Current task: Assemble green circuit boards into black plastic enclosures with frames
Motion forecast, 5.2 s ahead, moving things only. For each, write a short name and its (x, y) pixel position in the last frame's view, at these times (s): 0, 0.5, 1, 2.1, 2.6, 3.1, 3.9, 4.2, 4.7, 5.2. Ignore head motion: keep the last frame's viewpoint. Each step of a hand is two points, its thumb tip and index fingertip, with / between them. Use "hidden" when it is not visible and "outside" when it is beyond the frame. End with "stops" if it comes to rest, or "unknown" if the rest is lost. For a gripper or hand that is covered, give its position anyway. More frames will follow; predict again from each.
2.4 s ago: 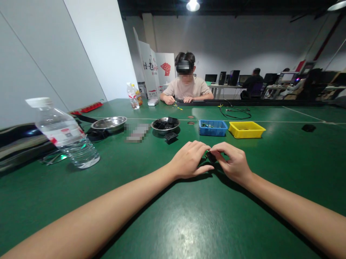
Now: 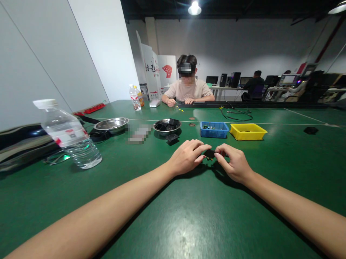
left hand: (203, 156)/(210, 148) (209, 164)/(210, 150) (209, 160)/(208, 148) (206, 157)/(206, 145) (206, 156)/(206, 145) (205, 156)/(206, 146) (204, 153)/(206, 150) (205, 152)/(202, 152) (210, 161)/(209, 148) (208, 160)/(208, 150)
right hand: (216, 154)/(217, 157) (217, 152)/(218, 158) (218, 152)/(213, 150) (213, 157)/(211, 146) (213, 157)/(211, 147) (213, 157)/(211, 147) (213, 157)/(210, 150) (212, 157)/(211, 156) (215, 151)/(215, 156) (215, 152)/(215, 158)

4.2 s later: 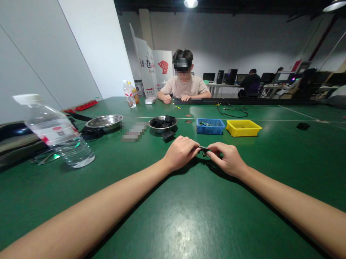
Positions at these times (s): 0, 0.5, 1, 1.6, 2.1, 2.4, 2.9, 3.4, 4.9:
black square cover plate: (204, 149) (207, 149) (206, 151) (204, 149) (215, 139) (215, 148) stops
black rectangular frame: hidden hidden hidden (218, 155) (221, 151) (222, 150) (224, 147) (225, 138) (206, 145)
left hand: (200, 149)/(197, 149) (205, 158)/(205, 145) (203, 156)/(204, 146) (200, 154)/(201, 145) (199, 154)/(199, 142) (196, 153)/(195, 145) (193, 153)/(195, 145) (191, 153)/(195, 145) (201, 152)/(201, 140)
right hand: (208, 153)/(206, 152) (211, 148)/(210, 153) (210, 149)/(210, 155) (208, 154)/(206, 145) (217, 144)/(216, 136) (218, 151)/(216, 145) (224, 152)/(217, 145) (226, 144)/(221, 134) (213, 152)/(211, 146)

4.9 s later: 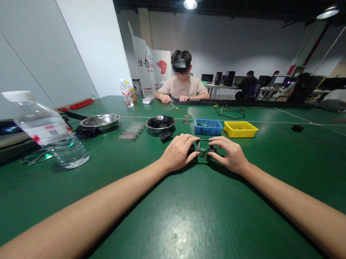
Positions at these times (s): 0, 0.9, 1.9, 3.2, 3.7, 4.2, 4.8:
black rectangular frame: (204, 146) (205, 144) (204, 146) (228, 138) (227, 145) stops
green circuit board: (204, 153) (204, 153) (204, 153) (204, 153) (204, 153) (201, 159) (200, 162)
left hand: (198, 152)/(199, 141) (198, 149)/(197, 147) (198, 153)/(198, 141) (195, 154)/(191, 138) (191, 154)/(189, 148) stops
right hand: (210, 153)/(208, 147) (210, 152)/(213, 150) (211, 146)/(209, 143) (224, 139)/(223, 135) (224, 147)/(222, 141) (204, 165)/(197, 158) (203, 165)/(205, 165)

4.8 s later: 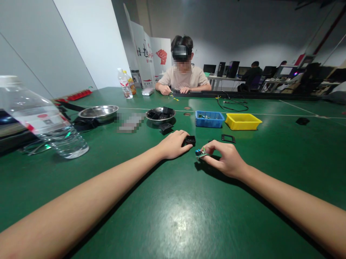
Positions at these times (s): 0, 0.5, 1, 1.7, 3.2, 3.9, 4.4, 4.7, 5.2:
green circuit board: (201, 154) (204, 151) (205, 141) (198, 134) (201, 134) stops
black plastic enclosure: (190, 141) (192, 142) (193, 132) (191, 122) (191, 121) (190, 124) (193, 127) stops
left hand: (192, 146)/(189, 139) (191, 146)/(194, 138) (195, 139)/(191, 135) (194, 131)/(192, 125) (194, 128)/(191, 126) (194, 135)/(191, 127) (196, 137)/(194, 130) stops
right hand: (203, 157)/(205, 156) (207, 144)/(209, 149) (206, 135)/(209, 142) (201, 135)/(196, 136) (202, 136)/(199, 135) (204, 136)/(199, 137) stops

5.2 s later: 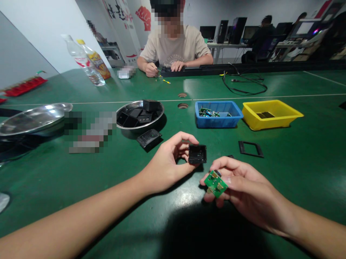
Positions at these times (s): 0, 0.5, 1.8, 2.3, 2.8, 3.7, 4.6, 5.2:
green circuit board: (216, 184) (216, 187) (223, 176) (219, 176) (218, 178) hidden hidden hidden
black plastic enclosure: (197, 155) (197, 155) (202, 170) (207, 177) (208, 175) (208, 173) (209, 178) (205, 172)
left hand: (202, 165)/(197, 148) (202, 164)/(197, 147) (197, 183)/(201, 163) (206, 188)/(209, 169) (206, 185)/(210, 167) (211, 187)/(209, 166) (209, 194)/(209, 169) (206, 185)/(206, 163)
right hand: (220, 181)/(214, 173) (220, 182)/(217, 175) (223, 191)/(221, 181) (224, 184)/(219, 182) (222, 187)/(220, 182) (217, 182)/(217, 178) (215, 186)/(214, 184) (220, 176)/(215, 168)

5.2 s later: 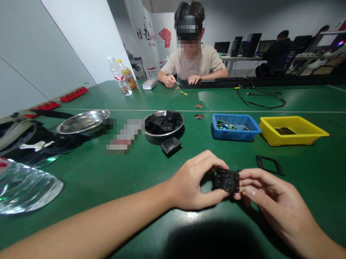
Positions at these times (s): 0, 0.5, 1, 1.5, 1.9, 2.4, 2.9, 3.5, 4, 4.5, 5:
green circuit board: hidden hidden hidden hidden hidden hidden hidden hidden (224, 176) (219, 175) (218, 172)
black plastic enclosure: (227, 181) (227, 182) (228, 184) (229, 184) (229, 184) (229, 183) (231, 183) (229, 182) (221, 176) (219, 175) (218, 172)
left hand: (228, 194)/(229, 173) (230, 194)/(230, 176) (232, 198)/(231, 178) (233, 201)/(231, 176) (233, 198)/(233, 176) (229, 193)/(234, 176) (233, 198)/(235, 176) (232, 193)/(234, 174) (226, 185)/(228, 171) (223, 182)/(222, 172) (223, 179)/(219, 172)
right hand: (242, 187)/(235, 178) (238, 192)/(235, 172) (235, 199)/(233, 175) (236, 200)/(235, 175) (235, 200)/(235, 175) (233, 197)/(232, 174) (238, 199)/(235, 174) (240, 193)/(236, 172) (239, 205)/(230, 187) (242, 235)/(229, 230) (240, 238)/(228, 241)

